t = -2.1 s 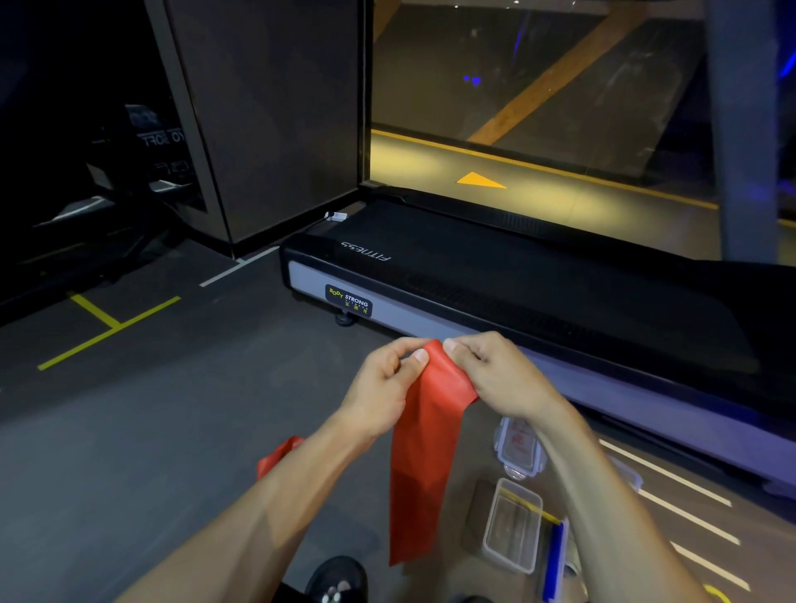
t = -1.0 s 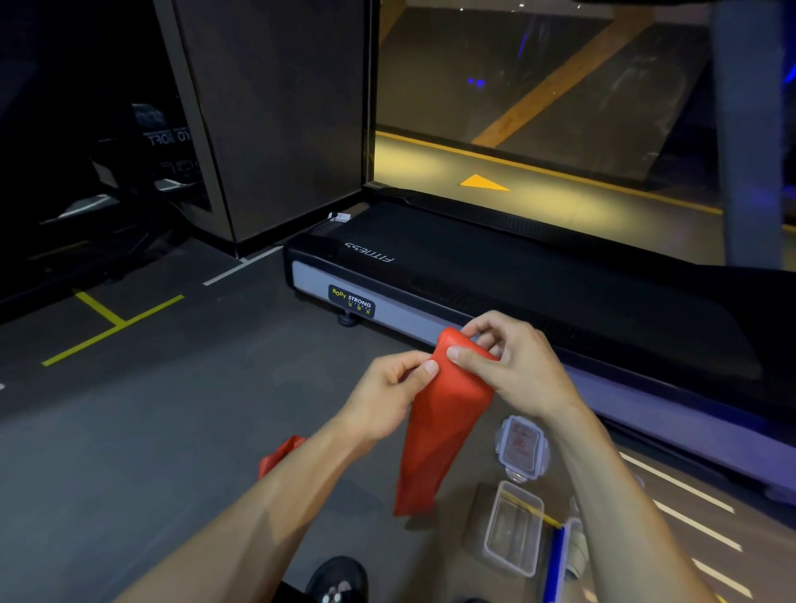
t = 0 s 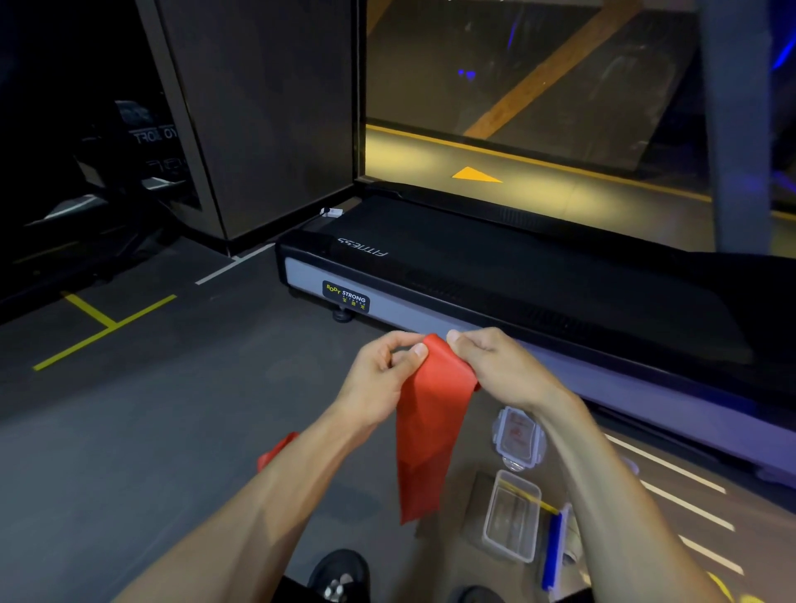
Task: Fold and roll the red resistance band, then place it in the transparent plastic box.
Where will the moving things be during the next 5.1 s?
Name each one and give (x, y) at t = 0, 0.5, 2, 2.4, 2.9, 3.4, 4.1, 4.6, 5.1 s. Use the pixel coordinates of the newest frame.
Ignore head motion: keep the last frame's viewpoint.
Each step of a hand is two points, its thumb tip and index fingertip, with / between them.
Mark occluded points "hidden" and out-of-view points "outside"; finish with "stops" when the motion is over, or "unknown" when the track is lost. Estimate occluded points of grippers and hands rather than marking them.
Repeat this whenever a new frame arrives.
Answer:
red resistance band: (430, 420) (429, 421) (419, 420) (411, 424) (429, 421) (422, 422) (421, 420) (427, 407) (418, 420)
left hand: (424, 349)/(433, 344) (424, 356)/(438, 365) (423, 351)/(423, 360) (417, 358)/(414, 367) (421, 372)/(426, 382) (421, 370)/(426, 376) (419, 354)/(421, 348) (421, 362)/(430, 368) (423, 359)/(427, 344)
right hand: (442, 330)/(465, 368) (441, 325)/(450, 325) (432, 326)/(447, 357) (413, 354)/(424, 359) (441, 328)/(443, 336) (441, 333)/(461, 364) (409, 355)/(422, 353) (430, 334)/(439, 328) (435, 329)/(452, 361)

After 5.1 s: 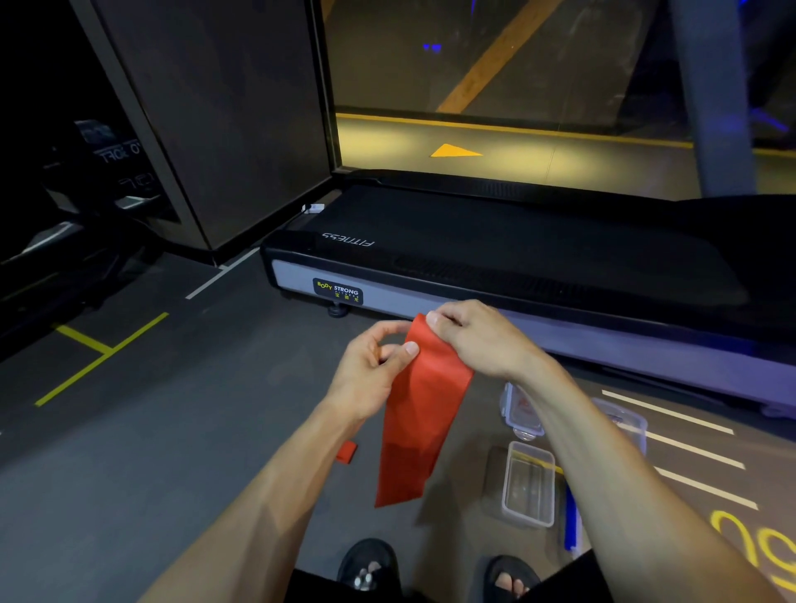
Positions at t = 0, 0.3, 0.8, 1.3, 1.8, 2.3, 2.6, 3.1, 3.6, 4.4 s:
red resistance band: (420, 405) (426, 398) (419, 390) (422, 386) (427, 382) (417, 392) (430, 390) (433, 357) (428, 324) (426, 338)
left hand: (418, 344)/(420, 329) (416, 343)/(420, 332) (410, 347)/(421, 348) (417, 339)/(418, 353) (414, 336)/(419, 344) (417, 338)/(412, 349) (421, 336)/(411, 350) (410, 377)/(397, 366) (408, 389)/(396, 371) (409, 433)/(404, 431)
right hand: (426, 312)/(447, 342) (423, 311)/(446, 345) (421, 319)/(428, 315) (426, 302)/(424, 322) (430, 293)/(434, 322) (427, 305)/(420, 309) (427, 305)/(429, 327) (411, 300)/(415, 287) (415, 261)/(417, 248) (417, 254)/(423, 243)

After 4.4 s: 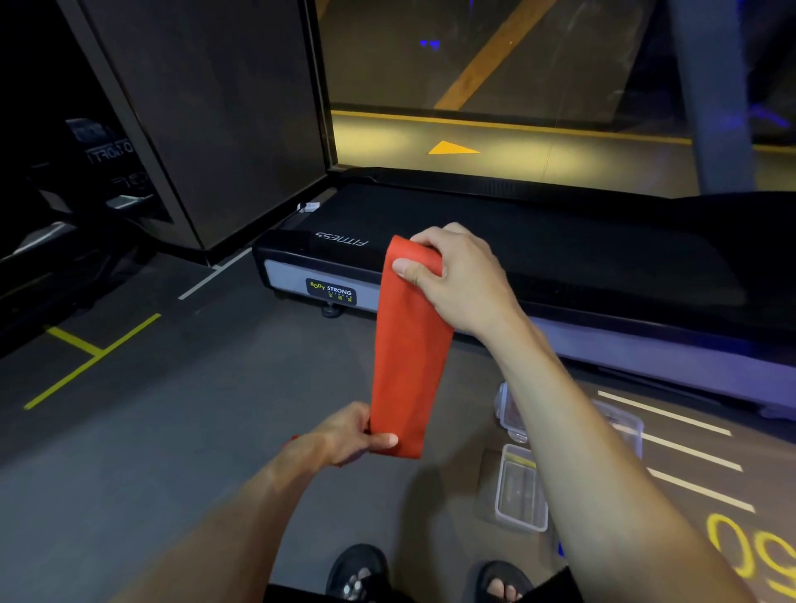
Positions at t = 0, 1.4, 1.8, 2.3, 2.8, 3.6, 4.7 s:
red resistance band: (412, 343) (439, 377) stops
left hand: (396, 440)/(391, 438) (361, 407)/(347, 429) (354, 399)/(345, 411) (354, 398)/(345, 412) (359, 394)/(350, 409) (361, 390)/(348, 399) (363, 395)/(354, 399)
right hand: (398, 257)/(405, 246) (510, 288)/(507, 320) (488, 292)/(482, 326) (496, 307)/(483, 336) (502, 310)/(488, 332) (489, 302)/(485, 327) (477, 313)/(489, 335)

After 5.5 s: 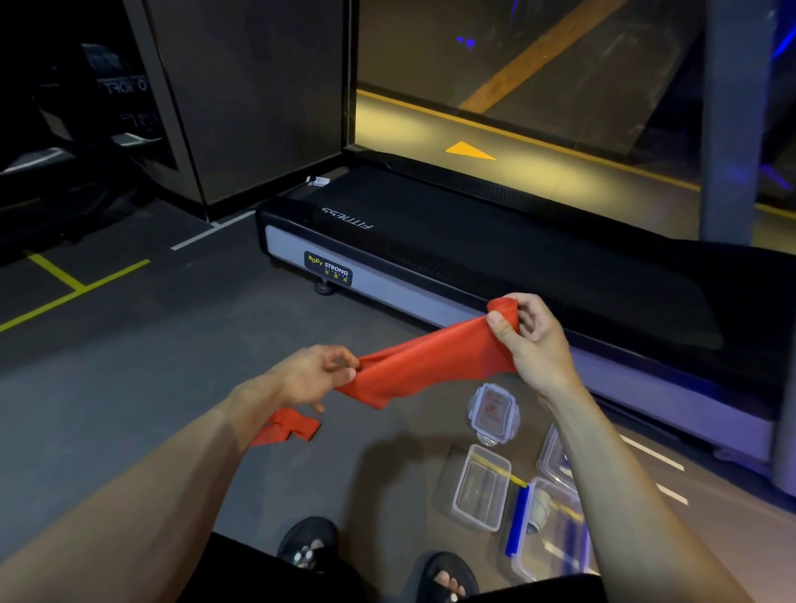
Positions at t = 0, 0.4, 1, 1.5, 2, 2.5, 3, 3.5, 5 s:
red resistance band: (438, 354) (432, 357) (421, 355) (415, 349) (420, 353) (429, 354) (431, 380) (434, 383) (426, 370)
left hand: (352, 372)/(359, 371) (358, 369)/(353, 369) (343, 374)/(356, 376) (353, 384)/(355, 381) (337, 418)/(346, 399) (335, 411)/(348, 415) (352, 387)/(331, 403) (347, 388)/(341, 396) (339, 362)/(326, 373)
right hand: (487, 314)/(496, 304) (471, 309)/(476, 293) (455, 296)/(461, 282) (416, 293)/(431, 279) (427, 288)/(444, 279) (460, 281)/(478, 286) (483, 319)/(498, 345) (486, 324)/(497, 344) (490, 318)/(484, 337)

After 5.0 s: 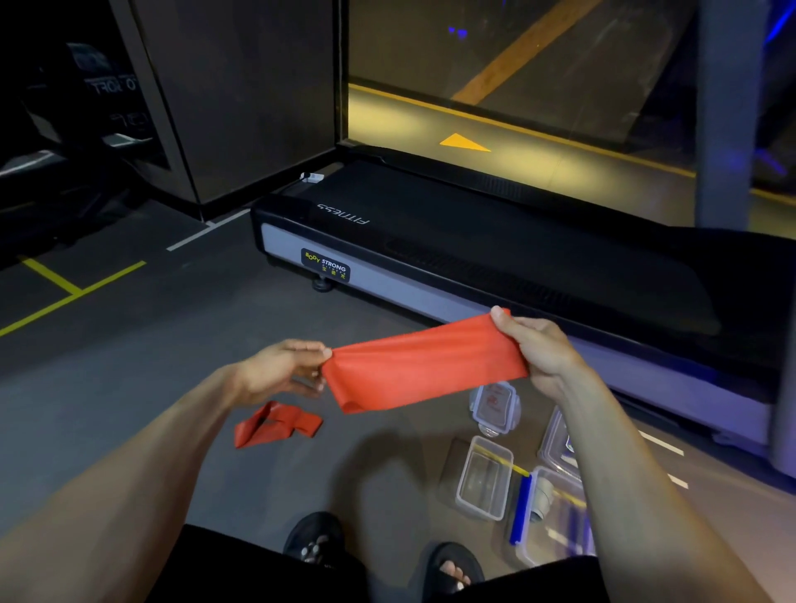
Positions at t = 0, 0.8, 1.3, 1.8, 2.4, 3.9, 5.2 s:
red resistance band: (427, 363) (438, 366) (429, 363) (438, 369) (417, 357) (406, 348) (403, 350)
left hand: (340, 357)/(327, 369) (355, 353)/(339, 361) (352, 334)/(328, 336) (355, 366)/(347, 373) (336, 340)/(323, 357) (331, 329)/(320, 350) (338, 328)/(327, 349)
right hand: (490, 309)/(483, 329) (504, 320)/(506, 348) (491, 326)/(496, 355) (502, 320)/(503, 347) (490, 314)/(469, 329) (461, 292)/(438, 323) (452, 308)/(436, 327)

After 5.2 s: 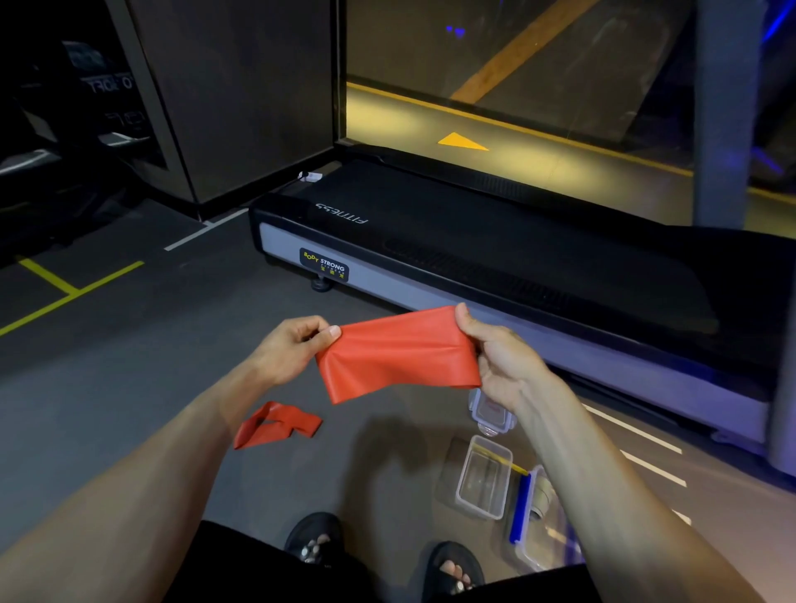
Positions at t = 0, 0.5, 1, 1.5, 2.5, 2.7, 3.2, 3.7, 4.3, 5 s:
red resistance band: (403, 351) (400, 351) (395, 350) (404, 350) (418, 359) (428, 356) (442, 360) (442, 359) (439, 370) (430, 368)
left hand: (338, 328)/(326, 349) (343, 328)/(330, 348) (344, 327)/(332, 348) (354, 330)/(340, 352) (374, 327)/(356, 359) (381, 344)/(369, 361) (385, 366)/(392, 372) (396, 384)/(391, 381) (398, 379)/(386, 391) (384, 370)/(383, 376)
right hand: (452, 308)/(435, 327) (439, 299)/(419, 327) (440, 307)/(421, 325) (434, 293)/(414, 323) (457, 308)/(442, 326) (467, 304)/(452, 323) (473, 309)/(461, 328) (467, 310)/(457, 331) (464, 315)/(453, 334) (447, 311)/(443, 340)

